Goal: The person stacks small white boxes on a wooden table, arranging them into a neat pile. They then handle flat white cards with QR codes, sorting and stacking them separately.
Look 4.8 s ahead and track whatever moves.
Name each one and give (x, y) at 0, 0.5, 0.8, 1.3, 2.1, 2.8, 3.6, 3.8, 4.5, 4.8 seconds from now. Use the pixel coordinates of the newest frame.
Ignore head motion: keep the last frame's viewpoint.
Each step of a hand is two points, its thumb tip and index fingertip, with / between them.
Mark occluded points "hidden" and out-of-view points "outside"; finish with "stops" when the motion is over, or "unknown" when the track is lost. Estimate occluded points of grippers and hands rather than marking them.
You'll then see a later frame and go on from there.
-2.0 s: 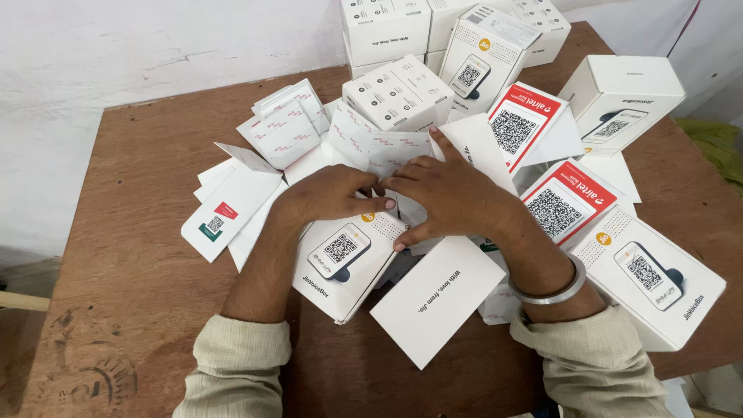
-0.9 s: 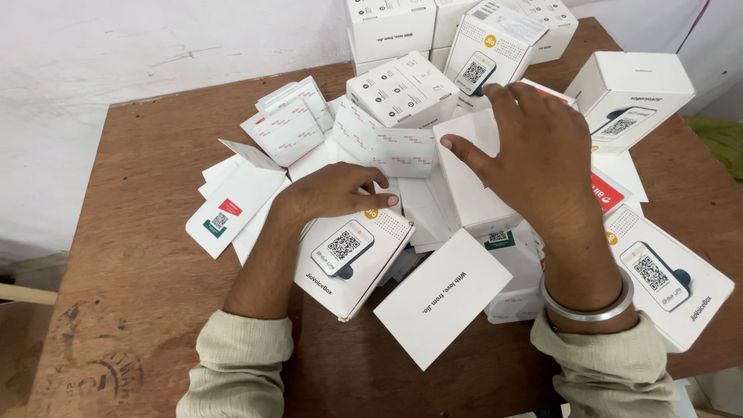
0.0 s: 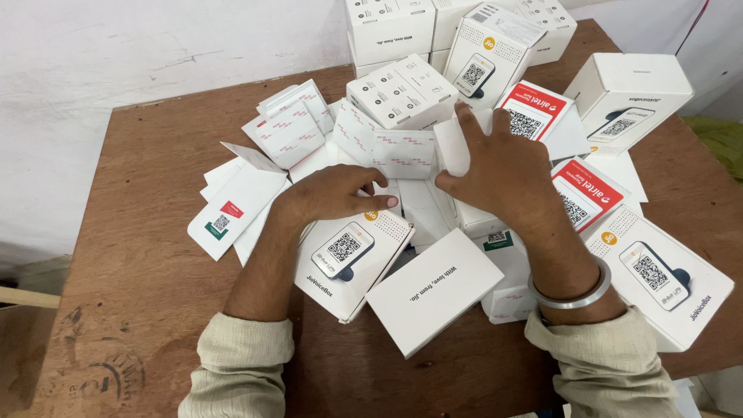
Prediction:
white Jio box with icon panel: (481, 170) (491, 138) (474, 113) (422, 119) (412, 26) outside outside outside outside outside
left hand: (393, 204)/(379, 190) (398, 202)/(388, 180) (396, 170)/(372, 93) (388, 210)/(345, 61) (395, 166)/(364, 91) (396, 190)/(388, 161) (398, 191)/(387, 174) (398, 191)/(385, 176) (396, 193)/(384, 184) (395, 192)/(382, 186)
right hand: (443, 180)/(467, 106) (491, 144)/(537, 34) (463, 171)/(490, 55) (404, 184)/(375, 152) (428, 108)/(433, 38) (403, 42)/outside (391, 33)/outside (391, 20)/outside (392, 9)/outside (379, 56)/outside

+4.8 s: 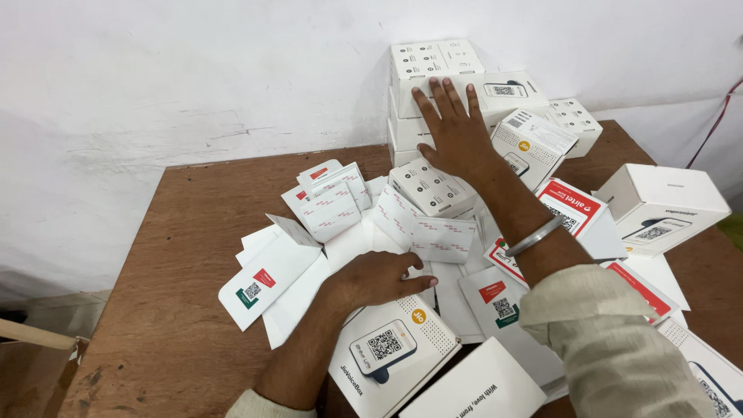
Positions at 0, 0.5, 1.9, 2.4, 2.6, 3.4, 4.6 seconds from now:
white Jio box with QR speaker picture: (390, 352) (390, 352) (379, 205) (458, 103) (463, 69) (448, 42) (445, 41)
left hand: (432, 284)/(415, 272) (432, 281)/(418, 271) (316, 164)/(302, 143) (396, 216)/(405, 190) (414, 233)/(413, 210) (415, 234)/(416, 224) (415, 237)/(419, 229)
right hand: (420, 149)/(417, 90) (417, 236)/(401, 185) (405, 223)/(416, 170) (479, 127)/(473, 122) (484, 82)/(463, 87) (420, 76)/(488, 61) (409, 113)/(430, 65)

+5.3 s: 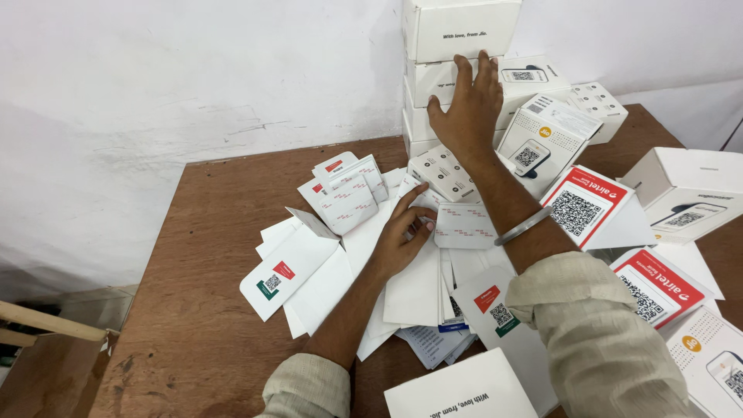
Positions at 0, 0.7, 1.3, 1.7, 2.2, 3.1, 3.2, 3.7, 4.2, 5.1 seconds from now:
white Jio box with QR speaker picture: (543, 142) (549, 145) (542, 144) (549, 127) (586, 24) outside outside outside outside outside
right hand: (434, 100)/(459, 57) (531, 135)/(583, 94) (543, 156)/(596, 117) (549, 132)/(608, 108) (632, 14)/(652, 25) outside outside (473, 15)/outside (482, 34)/outside (491, 114)/(557, 70)

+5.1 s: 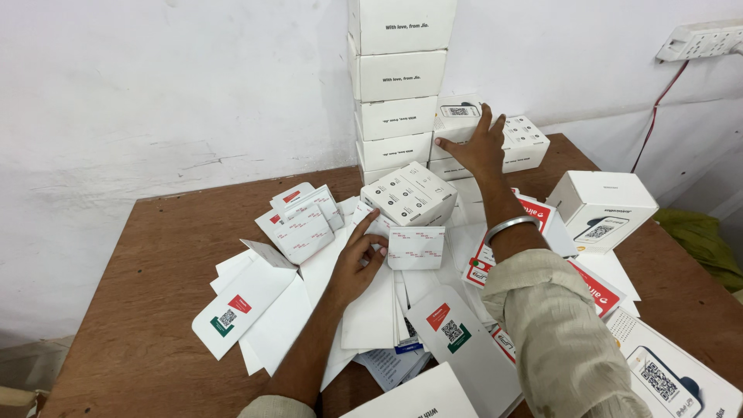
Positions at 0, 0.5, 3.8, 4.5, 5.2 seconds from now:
white Jio box with QR speaker picture: (460, 123) (459, 118) outside hidden hidden
right hand: (436, 144)/(489, 105) (431, 137)/(491, 110) outside (410, 62)/(466, 28) (410, 141)/(450, 107)

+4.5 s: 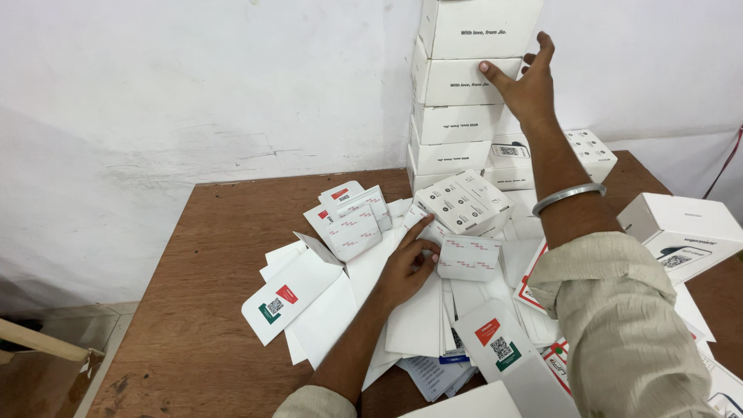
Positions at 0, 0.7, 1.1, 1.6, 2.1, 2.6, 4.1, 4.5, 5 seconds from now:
white Jio box with icon panel: (462, 204) (462, 204) (462, 204) (462, 204) (459, 204) (457, 210) (544, 152) (540, 150) (534, 140)
left hand: (434, 259)/(436, 256) (435, 259)/(436, 256) (433, 259)/(435, 256) (431, 260)/(432, 258) (432, 248)/(420, 214) (428, 239)/(402, 208) stops
right hand: (480, 67)/(543, 35) (467, 146)/(512, 115) (491, 182)/(540, 150) (513, 155)/(541, 145) (470, 187)/(484, 186) (479, 184)/(480, 192) (517, 171)/(548, 134) (531, 169)/(571, 143) (530, 167)/(548, 149)

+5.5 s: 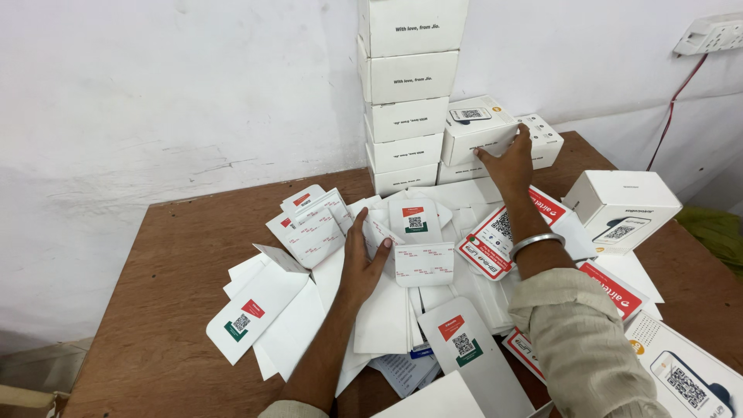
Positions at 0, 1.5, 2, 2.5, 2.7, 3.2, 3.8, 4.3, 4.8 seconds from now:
white JioVoiceBox carton: (621, 209) (621, 209) (613, 212) (614, 208) (614, 209) (620, 141) (521, 93) (497, 81) (497, 78)
right hand: (476, 152)/(522, 126) (574, 138)/(588, 126) (598, 188)/(657, 176) (583, 200)/(666, 170) (584, 211)/(657, 174) (621, 143)/(695, 125) (508, 84)/(566, 63) (463, 88)/(531, 40) (467, 119)/(527, 79)

